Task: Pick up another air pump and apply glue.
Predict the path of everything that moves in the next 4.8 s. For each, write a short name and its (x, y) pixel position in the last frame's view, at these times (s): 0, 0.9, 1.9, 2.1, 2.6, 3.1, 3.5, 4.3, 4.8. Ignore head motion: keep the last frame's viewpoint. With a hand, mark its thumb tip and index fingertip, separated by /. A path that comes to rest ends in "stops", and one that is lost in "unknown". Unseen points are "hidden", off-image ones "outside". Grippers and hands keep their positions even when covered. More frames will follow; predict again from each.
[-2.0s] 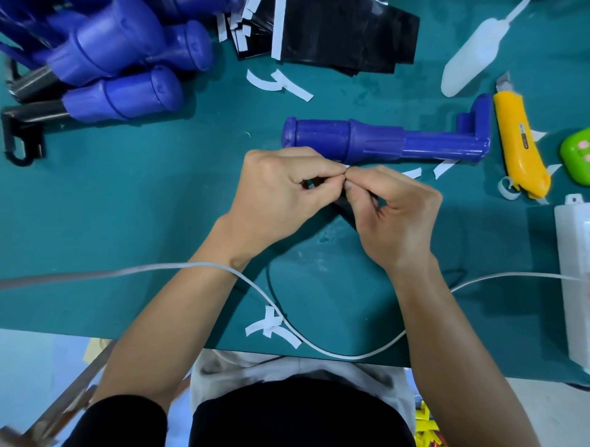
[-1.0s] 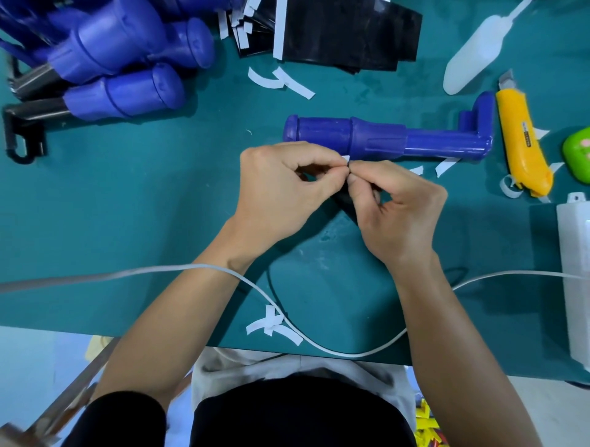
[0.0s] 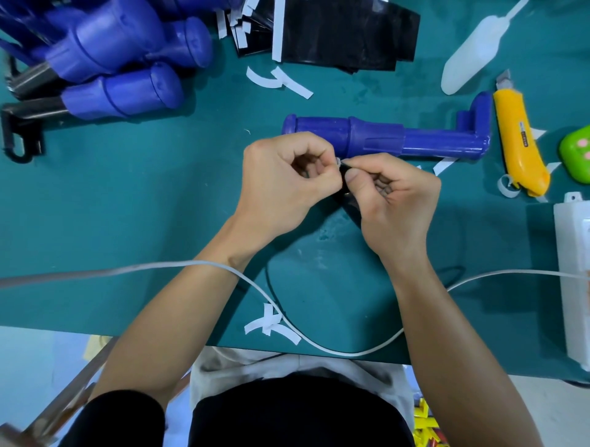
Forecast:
black glossy label: (348, 199) (366, 214) (346, 219) (346, 219) (350, 221) (349, 224) (351, 224) (354, 227) (346, 226)
white backing strip: (338, 162) (359, 173) (355, 151) (357, 150) (361, 152) (367, 156) (368, 154) (365, 160) (360, 156)
left hand: (328, 171)/(333, 170) (351, 167)/(347, 168) (348, 174)/(352, 160) (345, 176)/(351, 146) (347, 180)/(353, 142) (347, 183)/(358, 156) (350, 179)/(364, 155) (347, 182)/(351, 171) (345, 170)/(355, 155)
right hand: (354, 169)/(344, 162) (370, 159)/(365, 173) (359, 166)/(356, 157) (358, 168)/(358, 156) (365, 162)/(362, 154) (367, 176)/(362, 176) (365, 170)/(362, 171) (365, 168)/(368, 164) (362, 170)/(353, 155)

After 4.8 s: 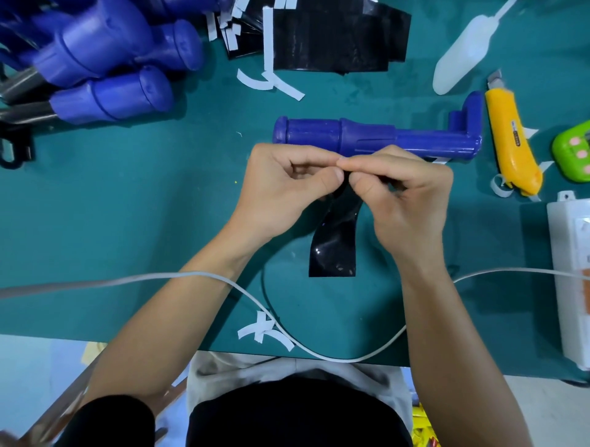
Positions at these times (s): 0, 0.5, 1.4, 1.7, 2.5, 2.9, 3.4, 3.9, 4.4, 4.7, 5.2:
black glossy label: (337, 229) (333, 205) (328, 224) (325, 222) (322, 228) (321, 230) (324, 231) (334, 218) (337, 223) (327, 213) (332, 223)
white backing strip: (350, 158) (344, 154) (327, 153) (320, 145) hidden hidden (337, 169) (336, 162) (342, 170) (322, 157) (323, 153)
left hand: (336, 173)/(346, 158) (314, 160)/(323, 161) (345, 163)/(345, 164) (333, 162)/(337, 166) (333, 171)/(337, 167) (325, 174)/(335, 173) (326, 172)/(335, 172) (316, 158)/(321, 153) (342, 166)/(344, 163) (326, 150)/(331, 140) (327, 155)/(329, 161)
right hand: (353, 172)/(343, 158) (367, 161)/(372, 161) (351, 168)/(345, 164) (352, 167)/(344, 167) (353, 168)/(344, 173) (354, 168)/(346, 173) (348, 175)/(341, 170) (355, 170)/(354, 166) (356, 166)/(352, 171) (341, 174)/(348, 175) (348, 176)/(336, 171)

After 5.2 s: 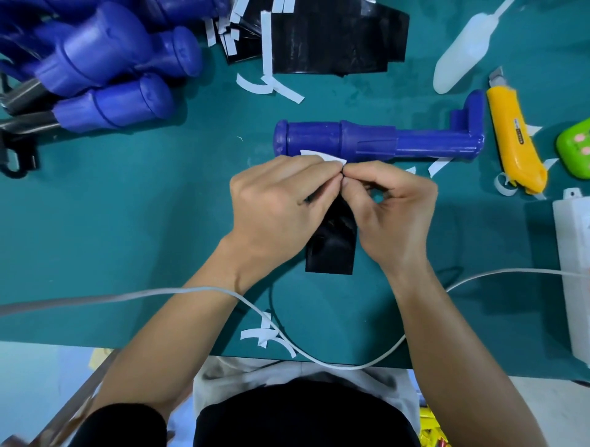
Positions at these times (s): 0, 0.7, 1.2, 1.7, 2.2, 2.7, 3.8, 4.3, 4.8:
white backing strip: (324, 156) (333, 163) (336, 160) (336, 163) (335, 165) (335, 167) (333, 170) (337, 167) (332, 170)
left hand: (327, 157)/(330, 164) (317, 172)/(326, 172) (327, 163)/(339, 158) (335, 158)/(334, 166) (337, 164)/(337, 168) (330, 169)/(337, 175) (326, 180)/(332, 180) (328, 174)/(338, 173) (326, 183)/(334, 180)

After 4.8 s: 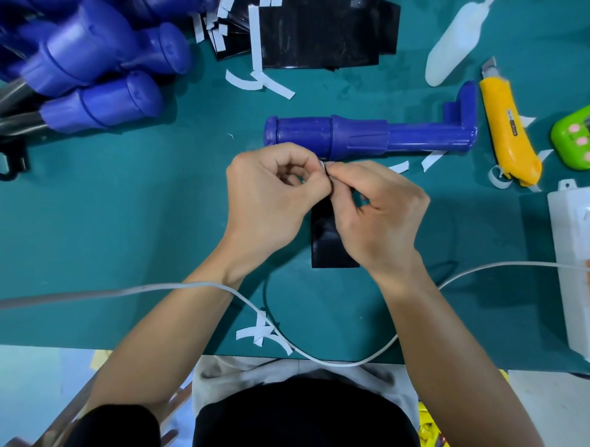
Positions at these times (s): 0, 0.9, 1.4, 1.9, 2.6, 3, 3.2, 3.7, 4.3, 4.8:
left hand: (318, 179)/(325, 175) (318, 180)/(324, 180) (326, 184)/(328, 187) (328, 176)/(325, 181) (336, 187)/(327, 184) (323, 190)/(324, 187) (329, 193)/(323, 186) (323, 184)/(325, 188) (326, 182)/(325, 184) (330, 173)/(328, 175)
right hand: (344, 167)/(334, 168) (336, 176)/(327, 174) (340, 176)/(331, 183) (344, 176)/(335, 191) (343, 181)/(335, 193) (342, 183)/(334, 195) (344, 181)/(335, 193) (348, 178)/(336, 192) stops

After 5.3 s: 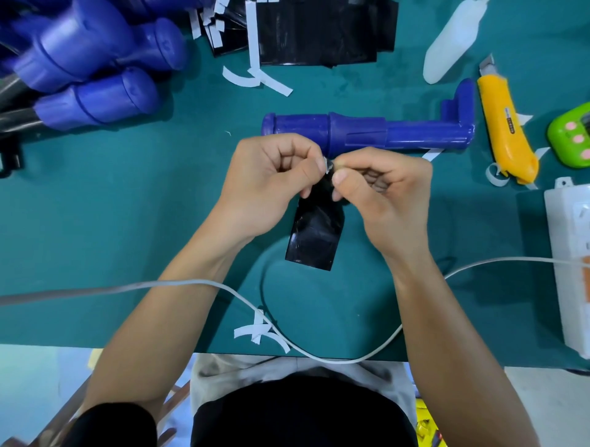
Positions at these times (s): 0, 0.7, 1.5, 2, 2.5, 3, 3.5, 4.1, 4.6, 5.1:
white backing strip: (327, 165) (309, 160) (163, 67) stops
blue air pump: (368, 134) (368, 134) (368, 134) (369, 133) (374, 105) (375, 98) (372, 101) (359, 106) (354, 108) (349, 109)
white glue bottle: (454, 40) (454, 40) (454, 40) (452, 32) (448, 33) (344, 136) (421, 93) (420, 9) (400, 34) (392, 34)
left hand: (320, 166)/(319, 173) (292, 165)/(295, 170) (263, 148)/(280, 93) (276, 155)/(278, 101) (289, 132)/(281, 86) (294, 138)/(285, 92) stops
right hand: (338, 168)/(331, 172) (349, 162)/(343, 164) (375, 170)/(352, 158) (431, 57)/outside (455, 59)/outside (351, 124)/(333, 111) (359, 127)/(382, 74) (378, 16)/(370, 31) (358, 34)/(365, 45) (352, 40)/(350, 59)

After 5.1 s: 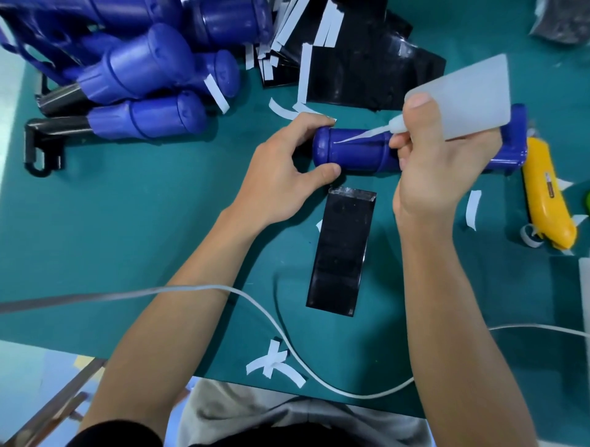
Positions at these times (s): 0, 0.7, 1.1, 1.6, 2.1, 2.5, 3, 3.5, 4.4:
blue air pump: (391, 154) (391, 155) (389, 156) (390, 156) (391, 156) (394, 155) (401, 155) (407, 155) (417, 153)
white glue bottle: (457, 100) (456, 101) (454, 102) (455, 103) (459, 103) (465, 102) (477, 102) (488, 102) (513, 100)
right hand: (410, 95)/(407, 114) (410, 96)/(407, 106) (408, 95)/(405, 113) (407, 97)/(405, 115) (413, 95)/(410, 112) (417, 97)/(414, 116) (425, 98)/(425, 113) (435, 98)/(439, 109) (459, 94)/(469, 105)

